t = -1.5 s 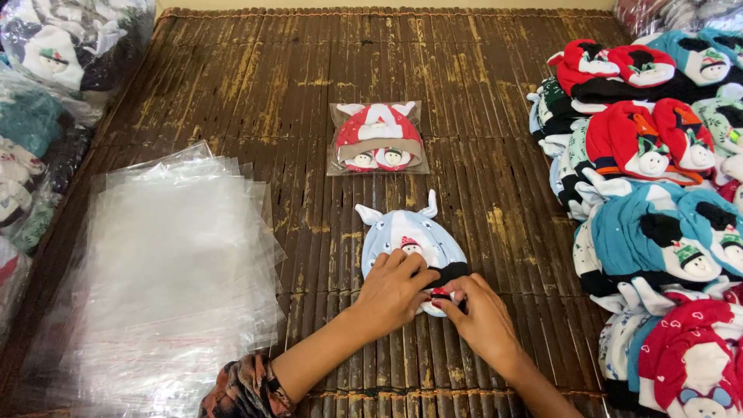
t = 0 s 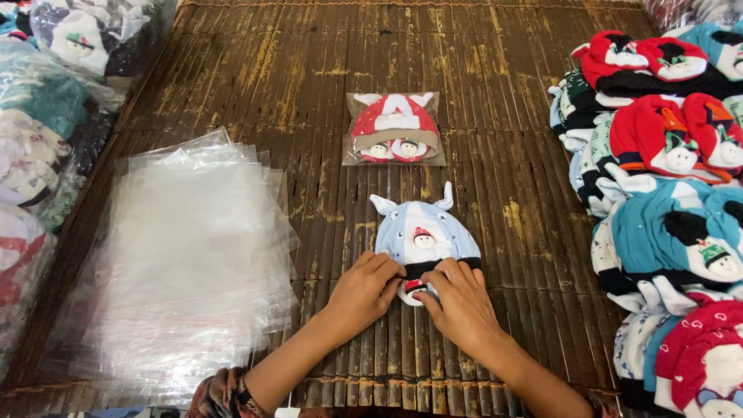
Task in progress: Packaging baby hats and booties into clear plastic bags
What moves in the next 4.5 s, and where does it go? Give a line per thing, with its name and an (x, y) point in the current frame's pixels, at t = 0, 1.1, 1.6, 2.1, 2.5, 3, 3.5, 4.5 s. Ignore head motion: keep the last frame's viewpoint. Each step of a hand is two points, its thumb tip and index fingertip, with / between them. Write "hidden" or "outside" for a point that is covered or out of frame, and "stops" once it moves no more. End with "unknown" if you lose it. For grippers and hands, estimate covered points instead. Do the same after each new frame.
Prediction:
light blue baby hat and booties set: (426, 247) (421, 252) (422, 253) (421, 255) (424, 255) (426, 252) (426, 252) (454, 300)
clear plastic bag: (195, 255) (195, 255) (195, 255) (195, 255) (194, 259) (333, 219) (401, 233) (386, 205)
left hand: (394, 282)/(399, 275) (387, 304)/(394, 294) (389, 305)/(395, 296) (273, 270)/(290, 261) (225, 268)/(219, 266) (382, 240)/(377, 238) (412, 270)/(408, 262) (392, 225)/(390, 223)
right hand: (419, 296)/(427, 285) (435, 273)/(434, 274) (461, 282)/(462, 281) (459, 280)/(460, 266) (461, 281)/(458, 272) (406, 275)/(400, 252) (451, 250)/(451, 257) (471, 289)/(470, 269)

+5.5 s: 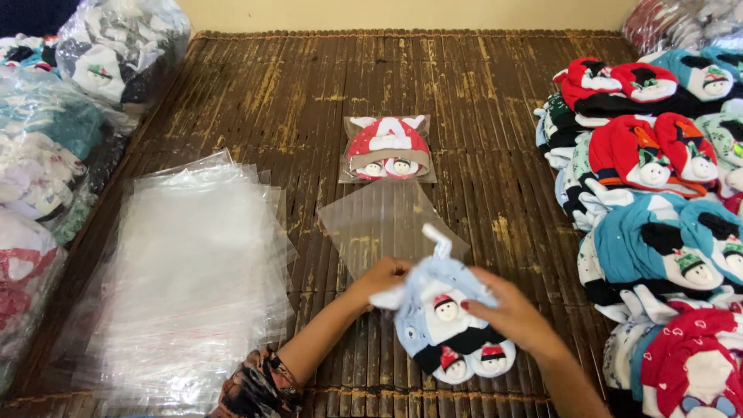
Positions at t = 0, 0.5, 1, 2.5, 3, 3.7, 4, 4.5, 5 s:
light blue baby hat and booties set: (450, 317) (445, 314) (451, 317) (445, 314) (449, 313) (444, 313) (445, 316) (435, 312) (425, 284)
left hand: (418, 285)/(422, 276) (423, 265)/(434, 253) (428, 268)/(430, 236) (438, 282)/(425, 227) (409, 284)/(419, 249) (439, 306)/(428, 259) (436, 317)/(429, 271) (421, 314)/(431, 279) (417, 313)/(428, 275)
right hand: (466, 307)/(458, 271) (428, 315)/(424, 289) (417, 332)/(416, 317) (453, 292)/(440, 265) (423, 319)/(418, 285) (433, 347)/(430, 332) (482, 312)/(500, 292) (463, 301)/(466, 293) (466, 287)/(458, 260)

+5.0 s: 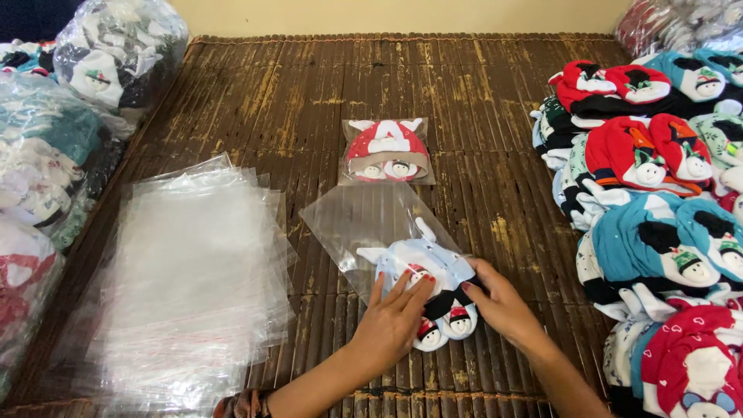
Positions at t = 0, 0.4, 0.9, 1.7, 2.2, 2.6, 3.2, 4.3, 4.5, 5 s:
light blue baby hat and booties set: (424, 288) (419, 289) (421, 300) (412, 281) (417, 285) (419, 279) (421, 271) (425, 265) (423, 268) (424, 292)
clear plastic bag: (383, 242) (373, 241) (393, 254) (395, 245) (416, 245) (413, 243) (419, 237) (418, 236) (415, 236) (407, 255)
left hand: (417, 318)/(427, 280) (412, 317)/(431, 279) (436, 373)/(424, 302) (405, 339)/(398, 292) (397, 329)/(402, 305) (392, 315)/(398, 300) (387, 310)/(388, 283) (429, 316)/(438, 269) (415, 304)/(430, 265) (430, 315)/(445, 276)
right hand: (465, 291)/(456, 264) (459, 284)/(460, 230) (471, 315)/(465, 272) (474, 318)/(440, 266) (467, 316)/(467, 296) (466, 307)/(469, 296) (470, 309)/(462, 277) (424, 331)/(436, 287) (432, 322)/(432, 283) (424, 356)/(434, 313)

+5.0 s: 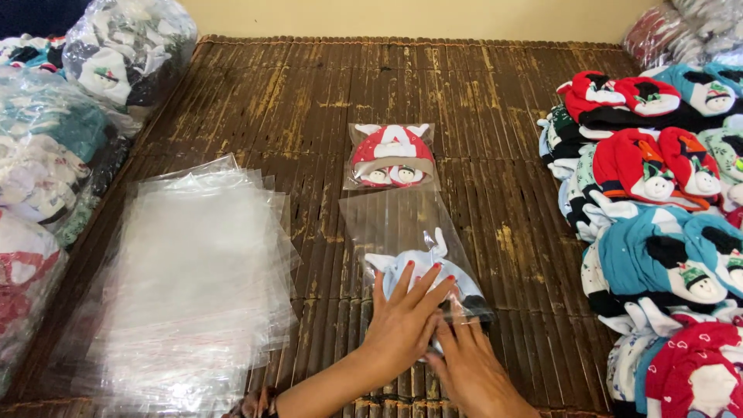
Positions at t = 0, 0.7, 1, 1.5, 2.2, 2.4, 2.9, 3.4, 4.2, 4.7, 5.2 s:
light blue baby hat and booties set: (427, 295) (407, 264) (415, 295) (411, 289) (409, 278) (407, 275) (406, 265) (417, 279) (416, 279) (410, 275) (398, 273)
clear plastic bag: (411, 258) (384, 238) (396, 258) (393, 257) (391, 253) (391, 254) (395, 252) (404, 260) (400, 257) (397, 259) (387, 260)
left hand: (434, 318)/(449, 280) (428, 309)/(448, 281) (422, 339)/(436, 287) (400, 332)/(413, 293) (387, 325)/(394, 298) (381, 318)/(379, 296) (371, 306)/(371, 300) (378, 321)/(383, 318) (440, 313)/(451, 287) (434, 319)/(454, 300) (438, 328)/(453, 300)
right hand: (426, 359)/(437, 316) (422, 340)/(423, 325) (430, 351)/(429, 301) (415, 355)/(423, 299) (462, 304)/(450, 272) (456, 303)/(453, 281) (458, 283)/(468, 285) (480, 310)/(481, 305) (424, 343)/(429, 311) (429, 334)/(427, 319) (396, 350)/(390, 316)

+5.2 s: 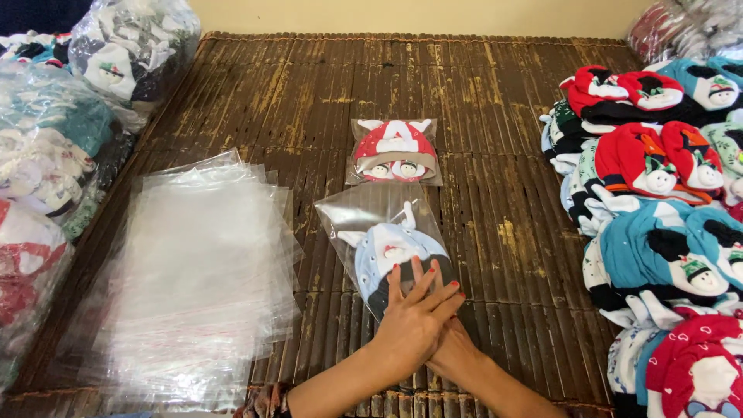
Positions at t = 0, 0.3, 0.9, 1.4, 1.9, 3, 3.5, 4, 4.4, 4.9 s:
light blue baby hat and booties set: (402, 268) (394, 249) (402, 253) (411, 266) (403, 245) (403, 243) (403, 244) (406, 253) (406, 255) (409, 260)
clear plastic bag: (390, 255) (390, 250) (405, 255) (411, 268) (411, 266) (412, 265) (411, 261) (412, 269) stops
left hand: (441, 324)/(457, 296) (438, 321)/(455, 294) (366, 326)/(388, 278) (377, 337)/(384, 287) (376, 340)/(390, 291) (377, 335)/(383, 300) (386, 325)/(382, 301) stops
right hand: (398, 345)/(392, 311) (391, 280)/(379, 250) (405, 308)/(421, 255) (420, 324)/(408, 283) (422, 303)/(389, 258) (435, 313)/(447, 286) (401, 331)/(406, 295) (404, 338)/(406, 299) (408, 345)/(404, 320) (406, 368)/(412, 318)

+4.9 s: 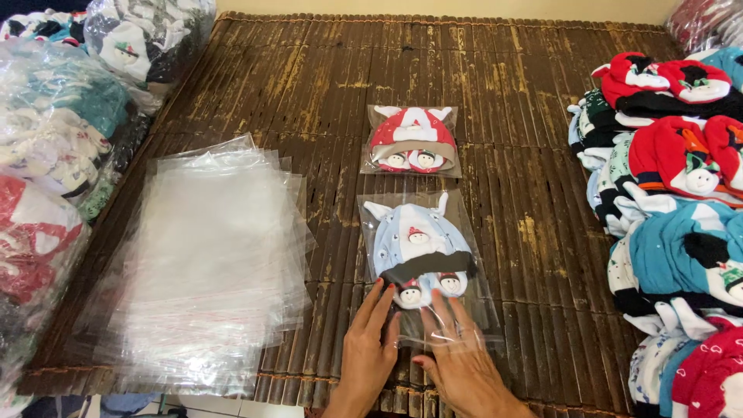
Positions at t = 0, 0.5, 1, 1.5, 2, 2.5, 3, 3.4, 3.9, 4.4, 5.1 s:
light blue baby hat and booties set: (421, 252) (422, 251) (425, 253) (423, 254) (424, 252) (425, 246) (433, 249) (430, 250) (442, 225) (410, 138) (408, 129)
clear plastic bag: (426, 266) (427, 264) (430, 269) (427, 273) (427, 269) (425, 261) (433, 248) (432, 251) (442, 226) (410, 139) (408, 129)
left hand: (395, 321)/(392, 289) (402, 316)/(399, 292) (386, 339)/(394, 318) (371, 311)/(358, 273) (375, 304)/(365, 282) (379, 297)/(373, 298) (369, 297)/(380, 290) (371, 282)/(366, 268) (390, 258)/(393, 230) (373, 156)/(370, 142) (367, 158)/(351, 136)
right hand: (416, 360)/(423, 311) (428, 338)/(447, 287) (452, 417)/(449, 371) (484, 297)/(485, 308) (495, 295)/(491, 301) (495, 282)/(488, 290) (496, 307)/(489, 301) (502, 291)/(499, 274) (496, 270)/(492, 241) (453, 159)/(446, 140) (454, 169)/(452, 144)

